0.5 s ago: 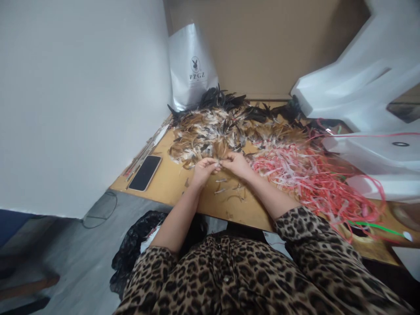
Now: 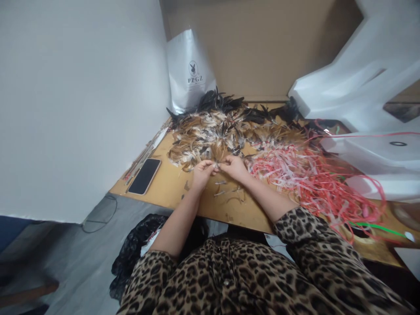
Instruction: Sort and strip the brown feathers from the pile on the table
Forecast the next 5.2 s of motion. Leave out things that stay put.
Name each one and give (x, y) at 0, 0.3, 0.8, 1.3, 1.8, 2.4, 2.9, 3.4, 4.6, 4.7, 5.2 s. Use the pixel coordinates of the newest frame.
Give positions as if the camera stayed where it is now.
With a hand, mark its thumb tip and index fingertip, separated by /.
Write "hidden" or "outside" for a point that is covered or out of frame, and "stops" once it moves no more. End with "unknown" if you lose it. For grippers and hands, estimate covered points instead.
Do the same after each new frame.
small bunch of brown feathers: (219, 155) (219, 153) (215, 155) (214, 155) (214, 155) (214, 154) (261, 127) (264, 133) hidden hidden hidden
right hand: (219, 166)/(223, 167) (217, 165)/(220, 166) (216, 164)/(220, 166) (217, 164)/(220, 164) (217, 163)/(221, 166) (217, 163)/(221, 165) (260, 132)/(263, 136) (257, 139)/(259, 141) (249, 136)/(249, 138) (247, 140)/(245, 142) (228, 146)/(233, 146)

